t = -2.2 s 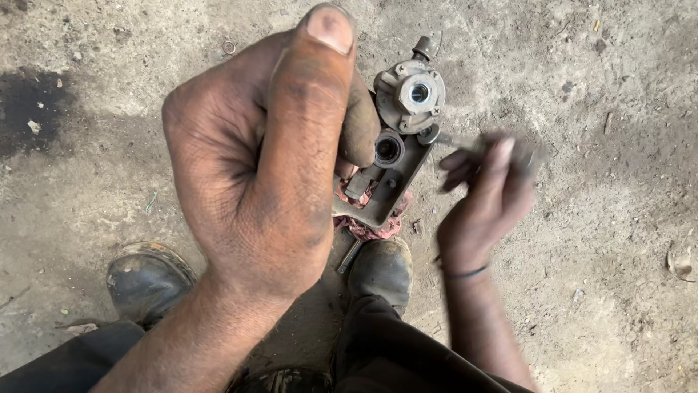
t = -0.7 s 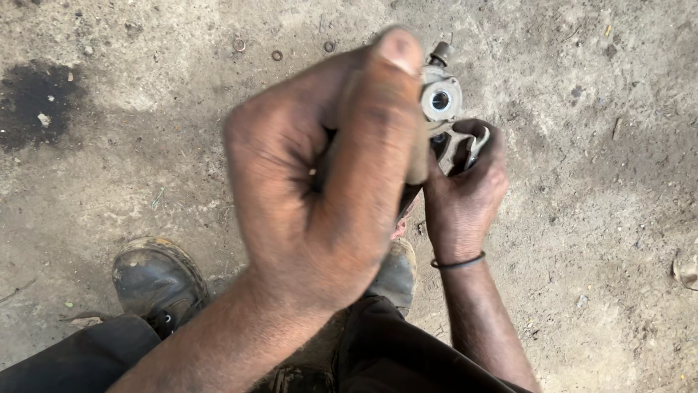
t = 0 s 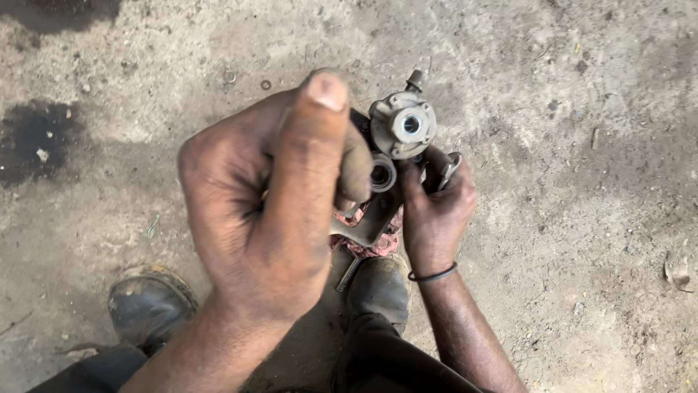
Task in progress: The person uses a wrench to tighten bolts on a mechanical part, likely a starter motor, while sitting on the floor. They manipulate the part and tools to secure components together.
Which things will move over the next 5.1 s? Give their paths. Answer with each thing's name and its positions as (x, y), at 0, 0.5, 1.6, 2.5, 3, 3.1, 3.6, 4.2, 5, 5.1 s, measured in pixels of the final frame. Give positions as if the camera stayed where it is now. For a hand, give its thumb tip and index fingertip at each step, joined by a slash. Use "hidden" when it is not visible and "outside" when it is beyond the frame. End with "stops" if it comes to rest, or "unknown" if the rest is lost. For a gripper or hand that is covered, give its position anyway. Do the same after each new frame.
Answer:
metal bracket with valve and motor assembly: (382, 164) (389, 157) (400, 153) (410, 153) (415, 121) (415, 119) (420, 121) (409, 169) (393, 146) (390, 130)
small open-end wrench: (448, 171) (448, 169) (452, 172) (482, 161) (443, 158) (441, 157) (443, 172) (477, 194) (426, 69) (424, 58)
left hand: (321, 68)/(355, 178) (324, 84)/(353, 184) (322, 67)/(351, 181) (355, 122)/(374, 209) (417, 153)/(415, 228) (410, 159)/(411, 225) (402, 149)/(408, 215) (357, 120)/(367, 204) (233, 121)/(264, 171) (257, 137)/(264, 202)
right hand: (412, 159)/(427, 144) (406, 164)/(435, 153) (408, 164)/(433, 157) (436, 161)/(442, 155) (419, 167)/(443, 166) (422, 167)/(443, 166) (413, 172)/(442, 155) (474, 164)/(452, 168) (402, 89)/(388, 90) (401, 80)/(386, 83)

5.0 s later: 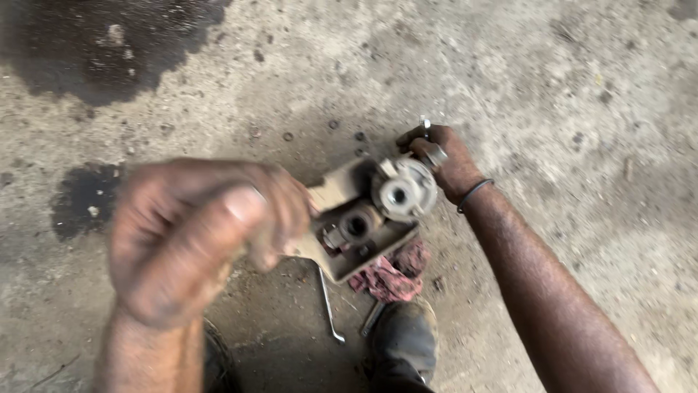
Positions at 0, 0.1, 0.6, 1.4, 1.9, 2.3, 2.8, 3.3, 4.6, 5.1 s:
metal bracket with valve and motor assembly: (360, 216) (355, 205) (328, 169) (333, 167) (335, 166) (385, 222) (350, 200) hidden (494, 210) (517, 64)
small open-end wrench: (425, 128) (424, 119) (387, 113) (438, 192) (467, 237) stops
long ring spanner: (327, 300) (327, 300) (327, 300) (327, 300) (327, 300) (327, 300) (336, 319) (474, 334) (494, 273) (481, 223)
left hand: (234, 211)/(263, 239) (250, 220)/(261, 263) (209, 193)/(228, 256) (414, 227)/(426, 277) (475, 71)/(457, 78) (449, 61)/(449, 108) (383, 79)/(378, 128) (529, 147)/(496, 190) (624, 152)/(582, 188) (587, 92)/(556, 135)
right hand: (411, 141)/(398, 143) (410, 134)/(397, 137) (374, 127)/(363, 124) (462, 210)/(472, 209) (370, 302)/(372, 293) (331, 309)/(335, 286) (359, 330)/(349, 317) (484, 355)/(477, 360) (478, 285)/(463, 299) (484, 249)/(478, 269)

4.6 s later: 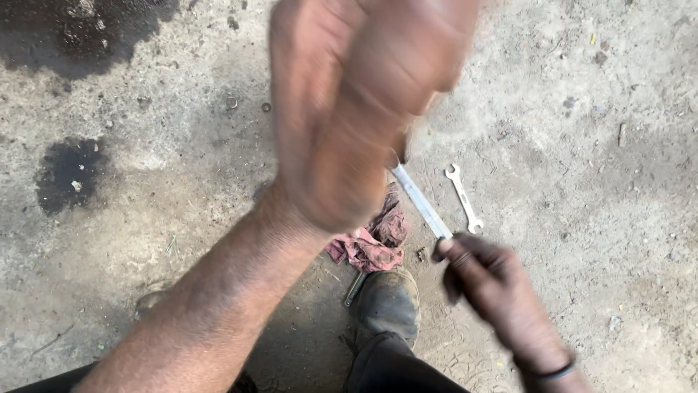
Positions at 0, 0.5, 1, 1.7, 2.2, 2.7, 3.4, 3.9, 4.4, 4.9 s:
metal bracket with valve and motor assembly: (401, 144) outside (296, 10) outside (388, 43) (356, 82) (344, 83) (345, 86) (346, 89) (346, 92)
long ring spanner: (434, 222) (420, 168) (392, 170) (354, 172) (381, 171) (368, 170) (375, 179) (378, 161) (379, 163) (389, 160)
left hand: (511, 64)/(491, 116) (474, 2)/(465, 61) (430, 26)/(437, 71) (414, 23)/(431, 63) (405, 18)/(427, 52) (307, 2)/(345, 29) outside/(321, 18) (310, 28)/(330, 42) (330, 20)/(371, 45) (248, 7)/(291, 23)
right hand: (443, 245)/(431, 260) (450, 208)/(446, 230) (408, 232)/(410, 243) (384, 225)/(392, 230) (402, 218)/(404, 213) (366, 204)/(370, 200) (399, 220)/(396, 197) (392, 207)/(387, 193) (398, 207)/(397, 199) (414, 211)/(402, 208)

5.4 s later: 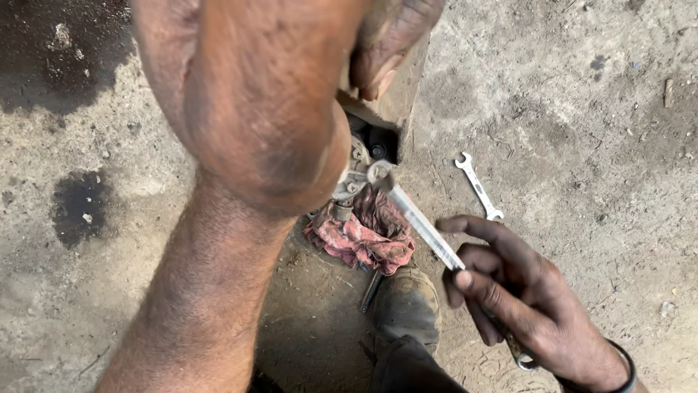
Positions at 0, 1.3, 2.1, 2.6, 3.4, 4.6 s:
metal bracket with valve and motor assembly: (376, 120) (375, 64) (537, 82) (385, 132) (290, 93) (250, 116)
long ring spanner: (449, 260) hidden hidden (420, 227) (452, 211) (413, 213)
left hand: (261, 38)/(309, 44) (377, 109)/(398, 87) (442, 99)/(492, 93) (250, 81)/(352, 44) outside/(44, 93) outside/(38, 164)
right hand: (470, 279)/(449, 241) (488, 228)/(493, 238) (498, 235)/(493, 229) (421, 240)/(412, 246) (433, 241)/(434, 254) (413, 242)/(404, 207)

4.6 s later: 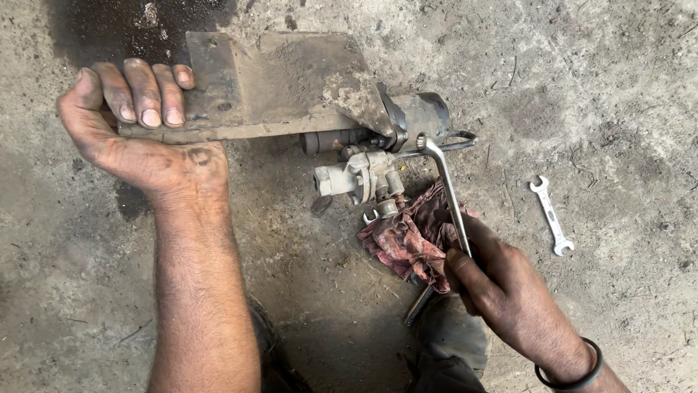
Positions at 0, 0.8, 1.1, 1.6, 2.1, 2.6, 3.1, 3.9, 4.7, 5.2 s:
long ring spanner: (458, 224) (485, 217) (488, 190) (417, 78) (415, 71) (393, 79) (408, 92) (450, 219) (384, 68) (480, 98)
left hand: (80, 82)/(133, 125) (107, 90)/(157, 133) (115, 89)/(162, 132) (108, 86)/(162, 129) (108, 78)/(161, 120) (86, 65)/(152, 101) (81, 57)/(152, 90) (65, 60)/(150, 82) (84, 68)/(149, 102) (75, 69)/(154, 94)
right hand: (455, 252)/(448, 218) (502, 259)/(494, 207) (517, 205)/(509, 178) (372, 75)/(370, 97) (421, 27)/(416, 8) outside/(411, 58) (442, 22)/(431, 31) (436, 195)/(447, 189) (389, 18)/(380, 32) (437, 73)/(434, 58)

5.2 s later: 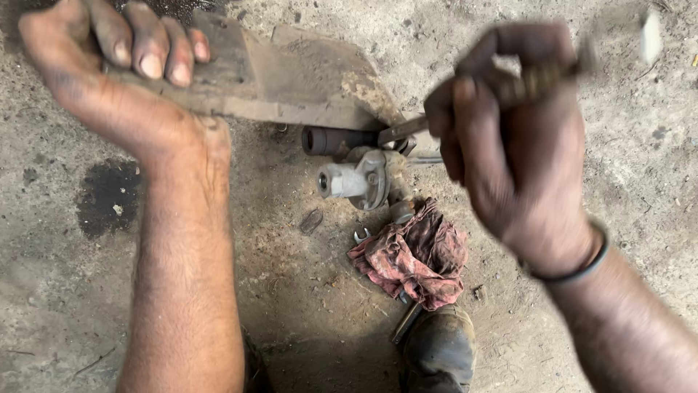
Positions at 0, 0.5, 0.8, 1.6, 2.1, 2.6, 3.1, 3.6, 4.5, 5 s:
metal bracket with valve and motor assembly: (311, 100) (287, 107) (293, 106) (295, 108) (305, 125) (287, 155) (297, 159) (290, 161) (333, 175) (333, 175)
long ring spanner: (507, 93) (491, 144) (498, 83) (442, 48) (403, 212) (345, 277) (335, 280) (347, 252) (326, 120) (301, 137)
left hand: (33, 38)/(130, 76) (31, 74)/(114, 113) (43, 77)/(115, 117) (38, 84)/(119, 120) (53, 109)/(121, 140) (128, 155)/(146, 163) (230, 163)/(191, 154) (249, 133)/(212, 126) (335, 120)/(289, 105) (333, 110)/(286, 95)
right hand: (465, 67)/(463, 52) (471, 128)/(483, 110) (457, 70)/(456, 57) (425, 49)/(421, 12) (401, 279)/(385, 259) (340, 331)/(326, 302) (335, 289)/(312, 280) (355, 240)/(337, 244) (289, 74)/(314, 94) (273, 110)/(294, 111)

